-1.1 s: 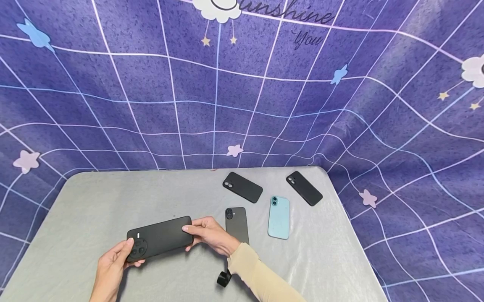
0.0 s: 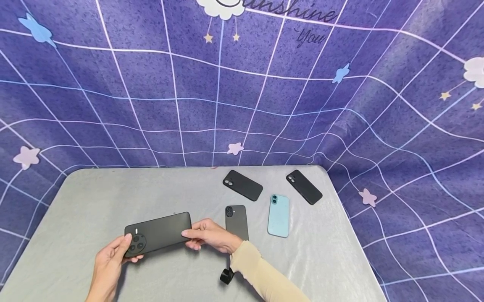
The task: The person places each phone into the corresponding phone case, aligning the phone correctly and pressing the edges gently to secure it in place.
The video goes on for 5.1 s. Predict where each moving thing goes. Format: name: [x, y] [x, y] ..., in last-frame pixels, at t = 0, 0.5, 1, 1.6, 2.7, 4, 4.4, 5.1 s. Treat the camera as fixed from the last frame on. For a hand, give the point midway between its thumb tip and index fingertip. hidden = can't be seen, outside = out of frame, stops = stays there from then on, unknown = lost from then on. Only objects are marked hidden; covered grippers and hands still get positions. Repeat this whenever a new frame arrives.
right hand: [181, 239] [179, 239] [177, 238] [176, 237] [177, 238] [177, 244] [178, 239] [178, 227]

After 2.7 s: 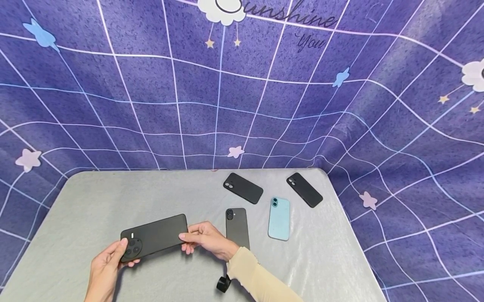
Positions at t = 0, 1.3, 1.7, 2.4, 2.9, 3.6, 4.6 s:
large black cased phone with round camera module: [154, 237] [155, 241] [156, 240] [160, 246] [160, 252] [156, 255] [144, 258]
left hand: [126, 240] [124, 241] [125, 240] [131, 244] [126, 241] [123, 240] [122, 228]
right hand: [177, 241] [178, 248] [178, 242] [178, 231] [179, 236] [176, 240] [198, 238]

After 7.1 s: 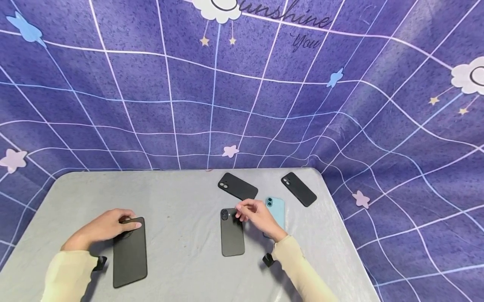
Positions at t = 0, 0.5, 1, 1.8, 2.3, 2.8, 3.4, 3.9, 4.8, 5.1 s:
left hand: [134, 224] [138, 221] [139, 220] [139, 220] [138, 222] [139, 222] [148, 224] [181, 233] [210, 222] [216, 219]
right hand: [232, 208] [232, 198] [233, 190] [235, 190] [235, 190] [235, 190] [234, 190] [235, 189] stops

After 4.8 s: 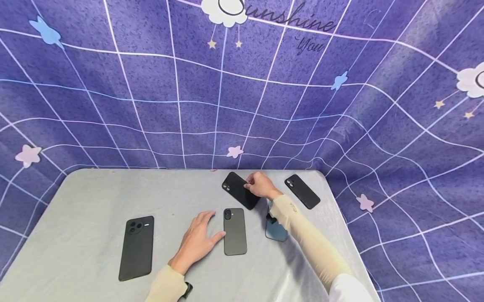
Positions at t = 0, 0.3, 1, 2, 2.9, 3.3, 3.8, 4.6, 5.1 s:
black phone case: [241, 190] [242, 191] [245, 198] [259, 215] [264, 220] stops
left hand: [214, 220] [219, 218] [224, 220] [225, 220] [225, 220] [225, 221] [223, 221] [221, 231] [217, 234]
right hand: [241, 186] [241, 187] [246, 194] [261, 212] [265, 218] stops

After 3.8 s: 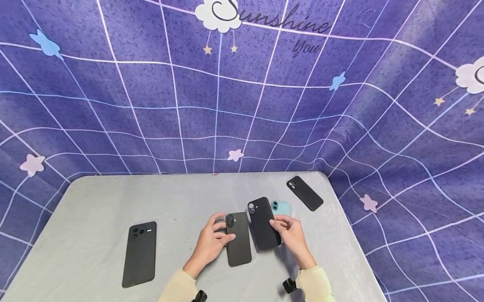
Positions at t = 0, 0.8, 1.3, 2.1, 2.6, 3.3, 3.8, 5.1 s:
dark gray dual-camera phone: [238, 239] [236, 240] [232, 244] [213, 244] [214, 237] stops
black phone case: [264, 224] [263, 224] [263, 225] [257, 224] [247, 222] [227, 230] [223, 232] [222, 233]
left hand: [225, 225] [223, 235] [220, 238] [200, 239] [200, 233] [202, 231] stops
right hand: [265, 221] [264, 221] [264, 222] [260, 221] [249, 220] [230, 227] [227, 229] [225, 231]

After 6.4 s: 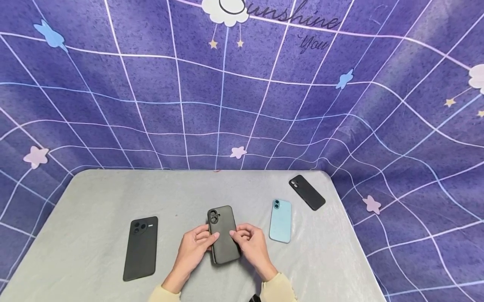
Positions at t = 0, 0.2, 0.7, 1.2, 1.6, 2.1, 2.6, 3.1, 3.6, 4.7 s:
black phone case: [225, 235] [224, 235] [223, 235] [223, 234] [221, 231] [218, 228] [222, 232] [227, 239] [226, 253] [226, 243]
right hand: [226, 231] [226, 232] [226, 232] [225, 231] [225, 230] [224, 231] [229, 233] [234, 236] [233, 246] [236, 234]

